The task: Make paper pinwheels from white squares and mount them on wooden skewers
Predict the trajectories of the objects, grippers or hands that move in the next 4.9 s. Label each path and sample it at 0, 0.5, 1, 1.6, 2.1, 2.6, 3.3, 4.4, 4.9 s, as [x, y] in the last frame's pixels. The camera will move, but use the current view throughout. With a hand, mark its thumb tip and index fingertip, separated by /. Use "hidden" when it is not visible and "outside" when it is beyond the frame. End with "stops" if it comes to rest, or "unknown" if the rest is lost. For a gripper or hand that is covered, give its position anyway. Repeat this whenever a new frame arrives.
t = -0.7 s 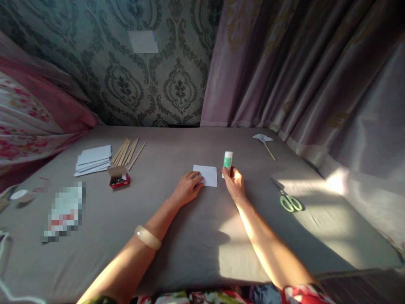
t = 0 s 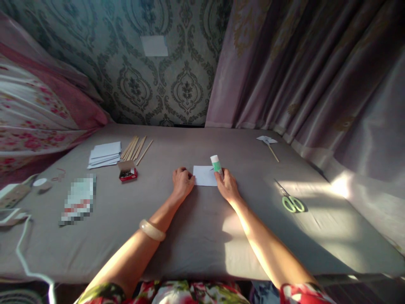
green and white glue stick: [217, 166] [211, 171] [212, 172] [209, 173] [202, 171] [203, 171] [210, 169] [204, 172] [205, 171]
white paper square with diagonal slits: [205, 176] [200, 179] [200, 182] stops
left hand: [192, 177]/[192, 179] [199, 187]/[201, 186] [205, 198]/[202, 191] stops
right hand: [216, 172]/[217, 172] [211, 178]/[212, 177] [214, 176]/[214, 173] [206, 172]/[212, 173] [198, 172]/[203, 172] [198, 174]/[202, 177] [204, 171]/[207, 174] [199, 175]/[201, 175] [199, 176]/[200, 176]

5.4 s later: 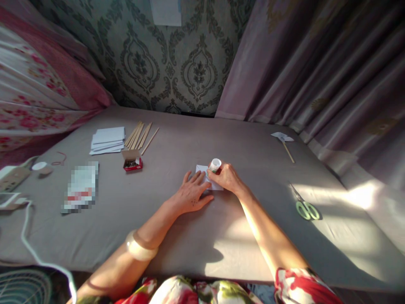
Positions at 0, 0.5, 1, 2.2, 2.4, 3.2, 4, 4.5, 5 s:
green and white glue stick: [215, 167] [216, 167] [215, 167] [215, 166] [215, 166] [240, 155] [216, 168] [146, 158] [141, 155]
right hand: [209, 171]/[210, 171] [209, 172]/[210, 172] [209, 172]/[210, 172] [209, 171]/[210, 172] [209, 171]/[210, 172] [236, 157]/[236, 150] [228, 161]/[217, 165] [220, 191]/[217, 185] [220, 191]/[216, 186]

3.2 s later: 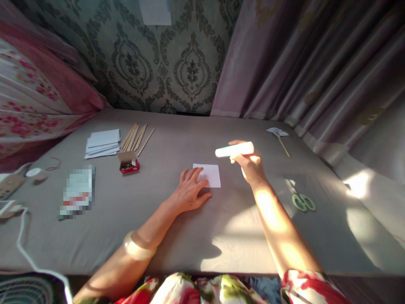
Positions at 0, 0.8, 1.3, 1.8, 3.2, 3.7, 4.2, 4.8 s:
green and white glue stick: [234, 150] [202, 154] [141, 155] [137, 153] [143, 158] stops
left hand: [209, 196]/[208, 185] [212, 167]/[211, 161] [149, 164]/[145, 159] [143, 159]/[140, 157] [149, 165]/[143, 161] [148, 166]/[143, 162] [145, 166]/[138, 167] [207, 181]/[209, 175]
right hand: [230, 153]/[230, 146] [222, 157]/[213, 162] [217, 188]/[214, 182] [217, 188]/[214, 183] [218, 177]/[221, 169] [216, 176]/[219, 169] [218, 176]/[222, 168] [222, 181]/[224, 175]

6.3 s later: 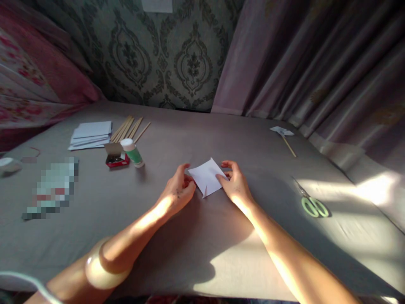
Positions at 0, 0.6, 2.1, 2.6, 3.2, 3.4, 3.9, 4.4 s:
left hand: [193, 184]/[192, 166] [198, 190]/[202, 192] [207, 190]/[205, 192] [206, 188]/[208, 188] stops
right hand: [218, 175]/[222, 164] [213, 187]/[210, 177] [211, 186]/[209, 191] [211, 183]/[213, 189] stops

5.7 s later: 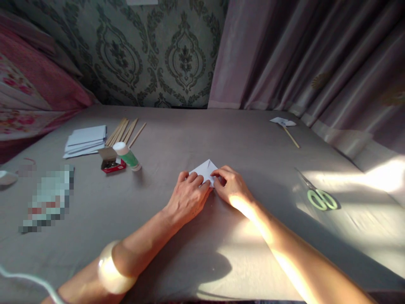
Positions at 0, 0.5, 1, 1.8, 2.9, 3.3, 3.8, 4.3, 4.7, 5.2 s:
left hand: [211, 189]/[210, 186] [211, 197]/[208, 197] [209, 197]/[206, 199] [203, 196]/[198, 198] [202, 180]/[203, 178] [206, 187]/[205, 187] [205, 187]/[204, 189] [201, 190]/[207, 187] [205, 188]/[206, 188] [206, 189]/[209, 185]
right hand: [217, 180]/[210, 177] [216, 180]/[207, 178] [215, 181]/[206, 180] [220, 174]/[214, 174] [219, 184]/[213, 177] [215, 182]/[212, 182] [213, 183]/[209, 185] [214, 184]/[214, 189] [213, 181]/[215, 186] [214, 180]/[215, 185]

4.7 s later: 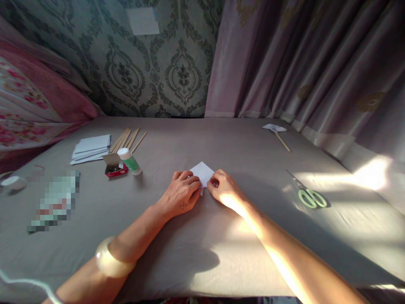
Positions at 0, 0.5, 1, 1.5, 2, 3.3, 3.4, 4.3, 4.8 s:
left hand: [201, 189]/[202, 190] [202, 189]/[205, 186] [202, 190]/[206, 187] [202, 191]/[206, 186] [202, 191]/[206, 187] [202, 191]/[205, 187] [202, 192]/[204, 187] [198, 189]/[195, 194] [193, 183]/[196, 184]
right hand: [209, 183]/[210, 187] [210, 183]/[211, 186] [210, 182]/[210, 186] [209, 182]/[210, 186] [209, 182]/[210, 186] [209, 184]/[203, 183] stops

